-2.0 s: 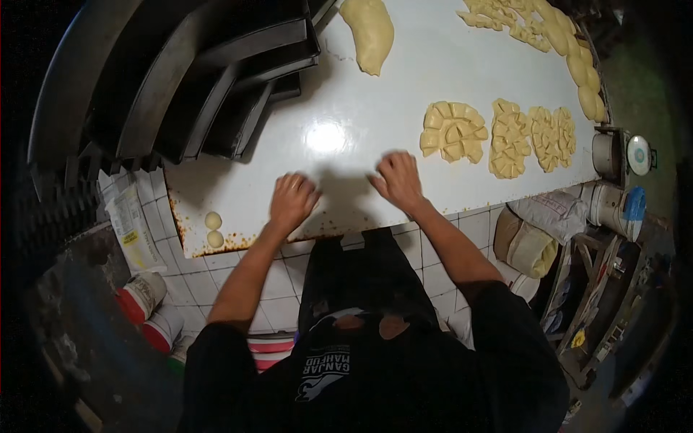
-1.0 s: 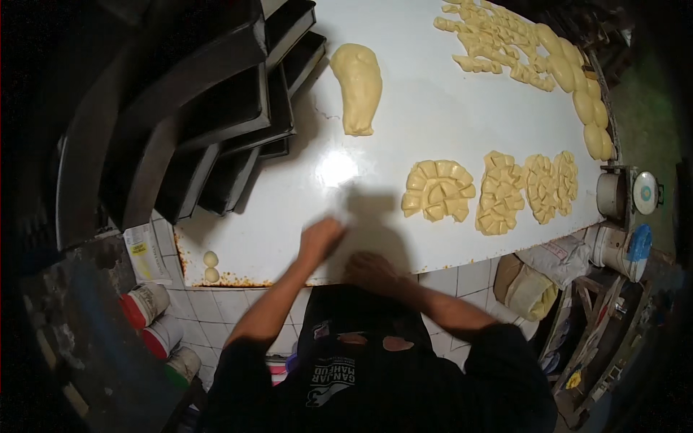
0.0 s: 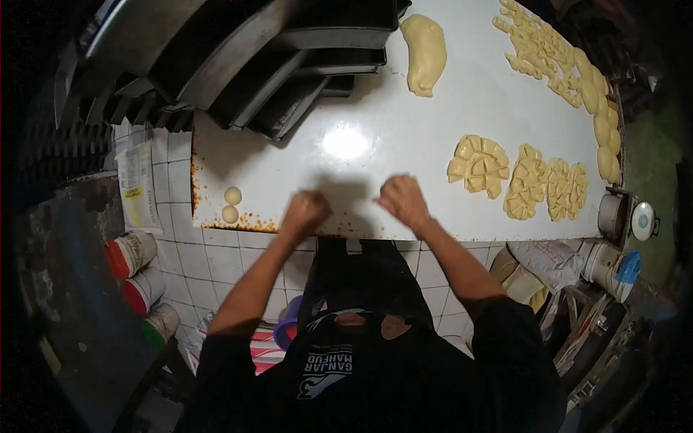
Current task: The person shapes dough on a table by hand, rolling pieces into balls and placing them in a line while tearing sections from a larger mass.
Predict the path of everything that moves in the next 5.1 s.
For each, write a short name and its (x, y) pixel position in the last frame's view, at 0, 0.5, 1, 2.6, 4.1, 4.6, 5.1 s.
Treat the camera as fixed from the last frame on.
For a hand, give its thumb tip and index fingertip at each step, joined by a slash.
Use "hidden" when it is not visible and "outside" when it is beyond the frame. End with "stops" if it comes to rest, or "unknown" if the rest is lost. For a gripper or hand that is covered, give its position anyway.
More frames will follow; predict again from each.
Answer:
small dough ball: (400, 194) (384, 190) (356, 167) (233, 183) stops
small dough ball: (309, 207) (323, 207) (294, 222) (204, 202) stops
small dough ball: hidden hidden hidden (364, 193) (370, 166) (244, 164) (241, 167)
small dough ball: hidden hidden hidden (304, 177) (280, 187) (263, 227) (213, 184)
left hand: (329, 213)/(327, 210) (335, 202)/(327, 195) (307, 221)/(303, 210) (327, 197)/(325, 177) (305, 187)/(300, 187) (281, 221)/(279, 212) (354, 186)/(352, 165)
right hand: (374, 202)/(383, 194) (367, 189)/(376, 182) (360, 181)/(359, 159) (358, 188)/(363, 174) (350, 180)/(357, 169) (249, 184)/(255, 158) (449, 189)/(456, 184)

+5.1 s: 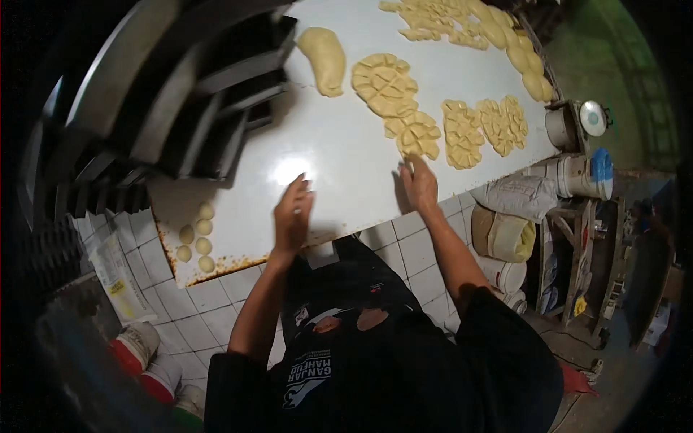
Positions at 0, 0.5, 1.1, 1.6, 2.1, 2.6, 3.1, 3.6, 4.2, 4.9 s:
small dough ball: hidden (340, 222) (293, 234) (262, 205) (259, 237) (276, 231) (247, 233) (172, 222) stops
small dough ball: hidden (408, 156) (326, 211) (319, 172) (333, 193) (321, 198) (295, 185) (186, 220) stops
small dough ball: hidden hidden (424, 155) (424, 155) (424, 155) (424, 155) (424, 155) (424, 155) (425, 152) (375, 204)
small dough ball: hidden hidden hidden hidden hidden hidden hidden hidden (400, 150) (301, 234)
left hand: (305, 196)/(297, 178) (343, 209)/(347, 207) (299, 232)/(297, 225) (285, 207)/(279, 209) (277, 224)/(271, 224) (285, 217)/(276, 215) (268, 231)/(260, 227) (181, 226)/(155, 223) (405, 155)/(401, 137) (318, 229)/(312, 222)
right hand: (395, 169)/(400, 163) (402, 179)/(410, 161) (311, 214)/(314, 204) (297, 190)/(307, 183) (308, 209)/(312, 197) (305, 204)/(311, 197) (289, 201)/(282, 183) (264, 249)/(259, 232) (418, 156)/(431, 149) (350, 206)/(355, 197)

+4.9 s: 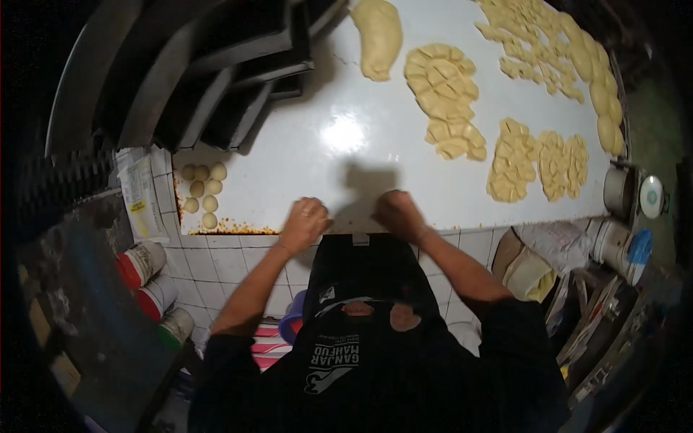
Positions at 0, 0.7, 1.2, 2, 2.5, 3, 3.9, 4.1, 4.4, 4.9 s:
small dough ball: (394, 208) (405, 161) (393, 212) (367, 165) (390, 151) (259, 159) (232, 165) stops
small dough ball: (310, 214) (295, 196) (304, 221) (312, 184) (279, 197) (288, 208) (298, 179) (257, 153) (251, 156) (251, 156)
left hand: (329, 213)/(325, 206) (318, 187)/(316, 181) (327, 192)/(324, 184) (329, 183)/(322, 180) (304, 185)/(298, 183) (305, 214)/(291, 196) (269, 223)/(257, 213) (267, 211)/(258, 199) (320, 182)/(313, 164) (426, 216)/(424, 209)
right hand: (369, 200)/(376, 193) (390, 151)/(391, 149) (379, 194)/(382, 185) (352, 178)/(359, 170) (369, 156)/(379, 152) (266, 171)/(275, 146) (292, 183)/(295, 163) (258, 172)/(267, 139) (386, 194)/(391, 185) (422, 234)/(429, 217)

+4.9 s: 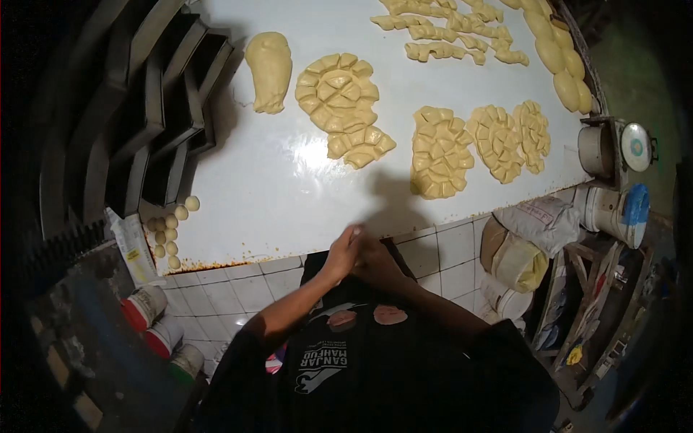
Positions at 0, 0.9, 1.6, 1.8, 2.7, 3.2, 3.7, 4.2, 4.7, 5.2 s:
small dough ball: hidden (321, 179) (335, 224) (302, 178) (292, 172) (207, 188) stops
small dough ball: hidden (252, 204) (278, 226) (261, 204) (248, 208) (248, 229) (265, 187) (177, 222) (293, 78) (271, 206)
left hand: (361, 228)/(361, 220) (274, 208)/(268, 204) (292, 219)/(287, 210) (281, 218)/(276, 213) (267, 208)/(261, 206) (249, 232)/(238, 223) (243, 257)/(240, 251) (195, 254)/(189, 248) (223, 245)/(217, 236) (247, 259)/(240, 251)
right hand: (358, 246)/(362, 229) (304, 198)/(311, 188) (321, 230)/(325, 221) (293, 195)/(300, 195) (288, 190)/(293, 183) (223, 206)/(229, 188) (253, 201)/(254, 193) (186, 229)/(174, 214) (281, 80)/(290, 72) (264, 220)/(268, 211)

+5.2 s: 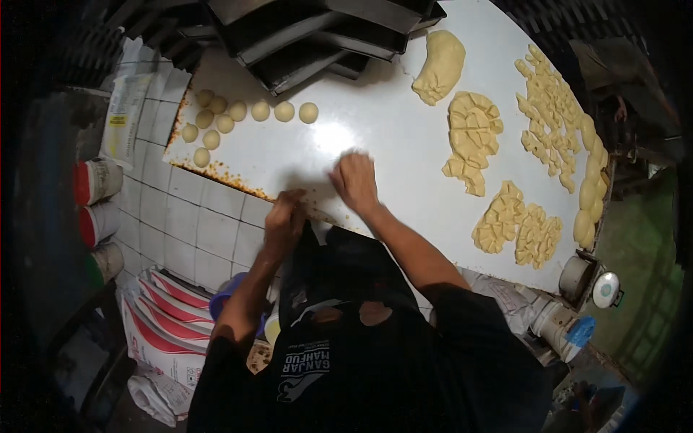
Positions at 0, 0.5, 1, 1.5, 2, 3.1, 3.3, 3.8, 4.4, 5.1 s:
small dough ball: (352, 172) (363, 162) (332, 208) (487, 209) (432, 236) (419, 181) (417, 202) (454, 99) (402, 223) (414, 180)
small dough ball: hidden hidden hidden (441, 162) (348, 188) (347, 157) (314, 183) (327, 183) (317, 208) (317, 175)
left hand: (298, 208)/(298, 196) (273, 193)/(272, 180) (288, 192)/(288, 179) (439, 173)/(441, 160) (355, 193)/(364, 183) (342, 187)/(339, 183) (340, 187)/(340, 184) (341, 186)/(343, 175) (345, 196)/(345, 182) (345, 177)/(342, 175)
right hand: (334, 180)/(345, 174) (354, 174)/(357, 152) (321, 212)/(326, 198) (475, 201)/(484, 199) (426, 235)/(436, 232) (390, 194)/(403, 193) (391, 197)/(400, 193) (443, 102)/(444, 105) (384, 220)/(390, 216) (389, 184)/(396, 177)

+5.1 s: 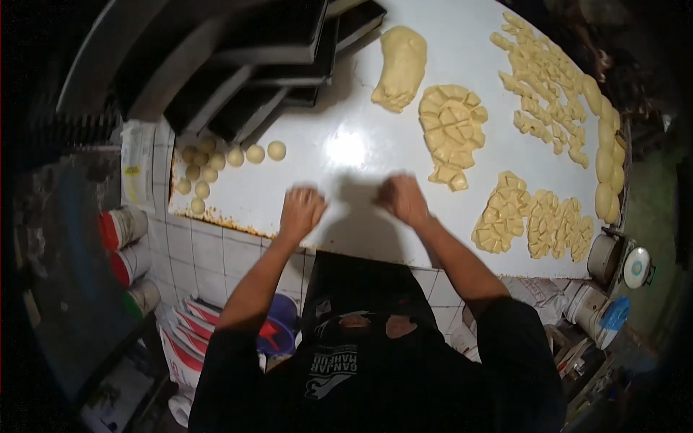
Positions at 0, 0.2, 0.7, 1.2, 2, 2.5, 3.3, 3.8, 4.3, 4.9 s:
small dough ball: (398, 192) (385, 206) (363, 161) (295, 139) stops
small dough ball: (304, 204) (328, 221) (311, 202) (281, 219) (365, 164) (334, 198) (278, 130) stops
small dough piece: hidden hidden hidden hidden hidden hidden hidden (444, 173) (328, 199) (320, 209)
small dough piece: (458, 182) (458, 182) (458, 182) (458, 182) (458, 182) (458, 182) (458, 182) (453, 189) (423, 200) (419, 222)
left hand: (331, 201)/(327, 199) (345, 211)/(341, 207) (326, 207)/(325, 201) (294, 221)/(290, 207) (287, 237)/(284, 228) (299, 273)/(296, 263) (291, 218)/(288, 208) (436, 184)/(446, 177) (357, 212)/(350, 197) (353, 204)/(347, 199)
right hand: (374, 200)/(380, 192) (376, 196)/(384, 192) (358, 164)/(365, 146) (308, 190)/(316, 182) (339, 169)/(348, 163) (339, 189)/(339, 173) (304, 170)/(311, 162) (444, 198)/(452, 191) (407, 204)/(419, 196) (394, 218)/(406, 211)

